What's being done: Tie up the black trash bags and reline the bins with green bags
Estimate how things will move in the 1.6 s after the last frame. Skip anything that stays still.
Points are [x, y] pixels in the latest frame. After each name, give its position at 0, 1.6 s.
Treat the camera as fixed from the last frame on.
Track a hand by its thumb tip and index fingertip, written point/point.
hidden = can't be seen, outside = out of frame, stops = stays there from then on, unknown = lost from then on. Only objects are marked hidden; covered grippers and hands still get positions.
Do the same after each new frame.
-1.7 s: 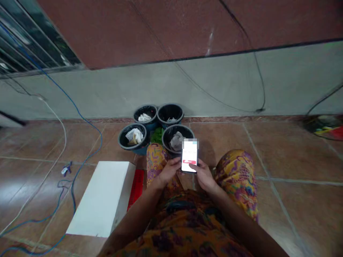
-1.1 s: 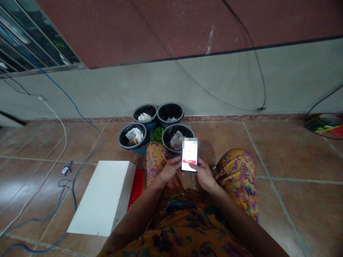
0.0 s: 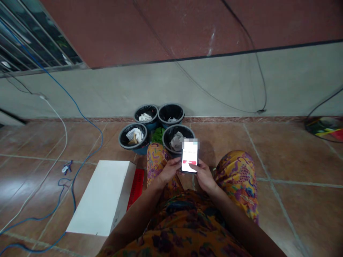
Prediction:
smartphone: [190, 156] [109, 191]
left hand: [185, 164]/[188, 160] [108, 197]/[106, 199]
right hand: [190, 165]/[189, 160] [198, 162]/[192, 162]

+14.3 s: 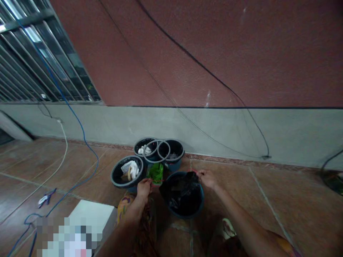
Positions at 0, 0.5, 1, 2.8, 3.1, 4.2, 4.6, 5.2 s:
right hand: [196, 170]/[198, 177] [189, 167]/[187, 170] [207, 158]/[206, 160] [192, 160]/[193, 165] [186, 163]/[182, 166] [191, 178]/[187, 178] [186, 177]/[184, 179] [189, 175]/[186, 177]

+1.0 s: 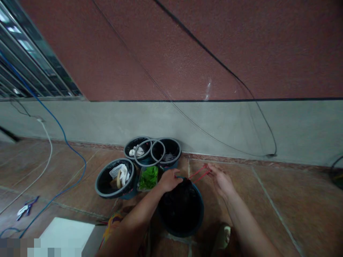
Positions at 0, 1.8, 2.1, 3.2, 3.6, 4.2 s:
left hand: [182, 181]/[181, 174] [177, 176]/[181, 182] [188, 190]/[191, 193] [180, 189]/[183, 190] [180, 185]/[181, 183] [179, 186]/[178, 187]
right hand: [208, 164]/[206, 166] [189, 167]/[190, 172] [181, 172]/[177, 176] [188, 187]/[183, 187] [183, 186]/[180, 188] [186, 183]/[182, 185]

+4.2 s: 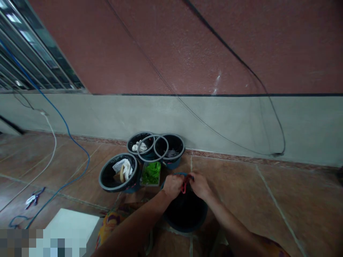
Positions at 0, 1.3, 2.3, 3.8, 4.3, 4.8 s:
left hand: [183, 182]/[182, 183] [161, 174]/[165, 177] [190, 183]/[191, 184] [188, 180]/[189, 185] [185, 184]/[187, 185] [186, 183]/[190, 179]

